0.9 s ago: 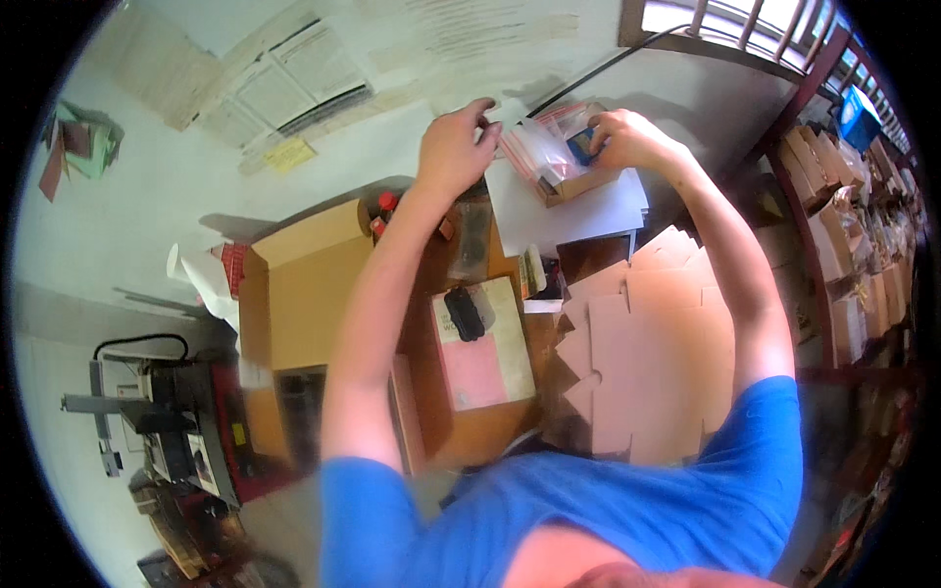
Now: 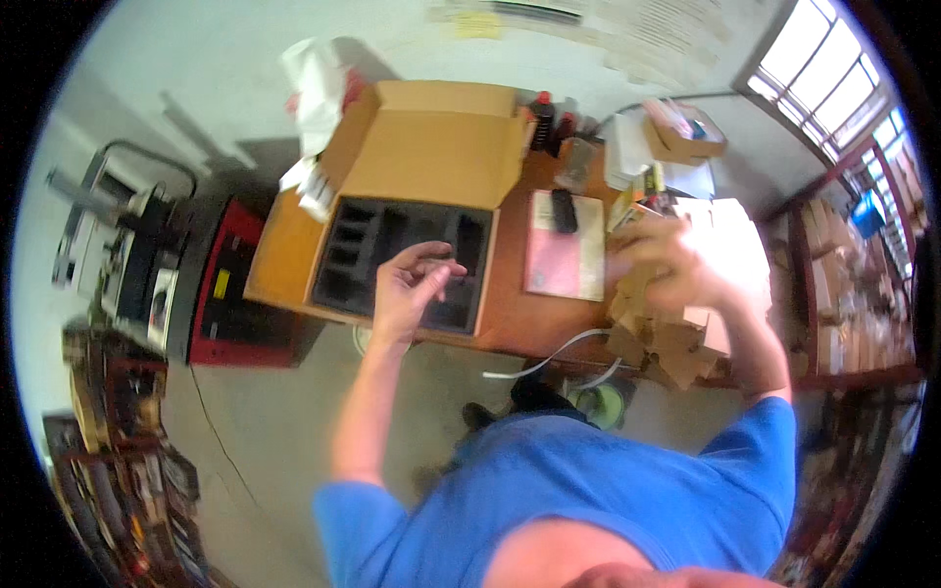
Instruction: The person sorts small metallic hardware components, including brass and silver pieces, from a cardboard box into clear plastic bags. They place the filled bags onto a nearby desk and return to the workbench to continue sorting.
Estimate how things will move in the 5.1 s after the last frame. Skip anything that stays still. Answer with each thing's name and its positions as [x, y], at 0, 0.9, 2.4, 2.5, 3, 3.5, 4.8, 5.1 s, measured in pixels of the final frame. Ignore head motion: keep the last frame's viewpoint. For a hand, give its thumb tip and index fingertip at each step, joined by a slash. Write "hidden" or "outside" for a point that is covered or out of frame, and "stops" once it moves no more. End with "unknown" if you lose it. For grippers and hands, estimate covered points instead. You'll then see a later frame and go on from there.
left hand: [449, 270]/[446, 247] outside/[391, 579] outside outside outside outside outside outside
right hand: [655, 282]/[624, 256] [406, 511]/[389, 523] outside outside outside outside outside outside

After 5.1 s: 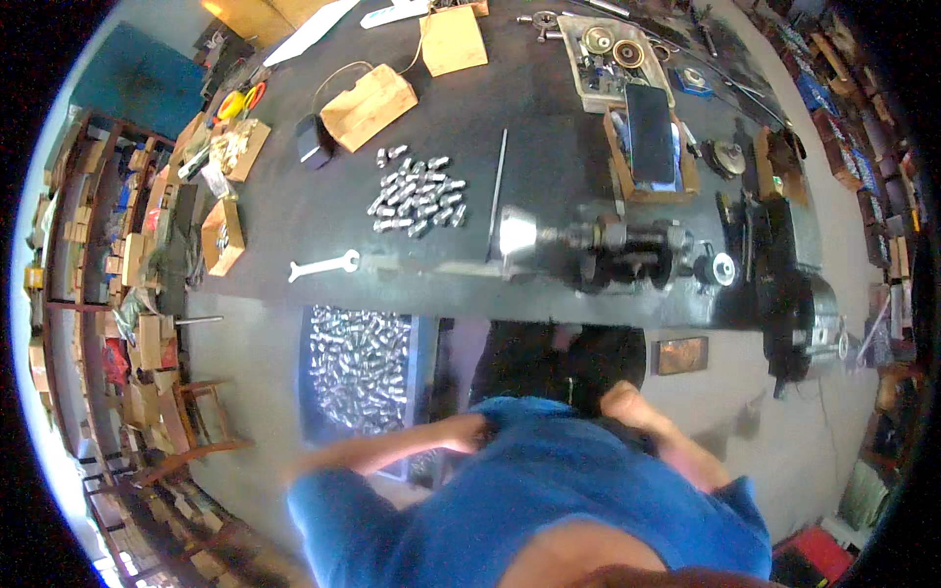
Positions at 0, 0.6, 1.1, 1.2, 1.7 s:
thin round metal file: [497, 191] [497, 191] [483, 188] [468, 222] [471, 360]
left hand: [478, 445]/[488, 438] [489, 291]/[480, 285] [478, 236]/[467, 236] [468, 252]/[459, 252] [487, 414]/[474, 408]
right hand: [607, 407]/[608, 407] [608, 414]/[611, 414] [582, 389]/[571, 380] [563, 368]/[547, 336] [485, 370]/[487, 358]

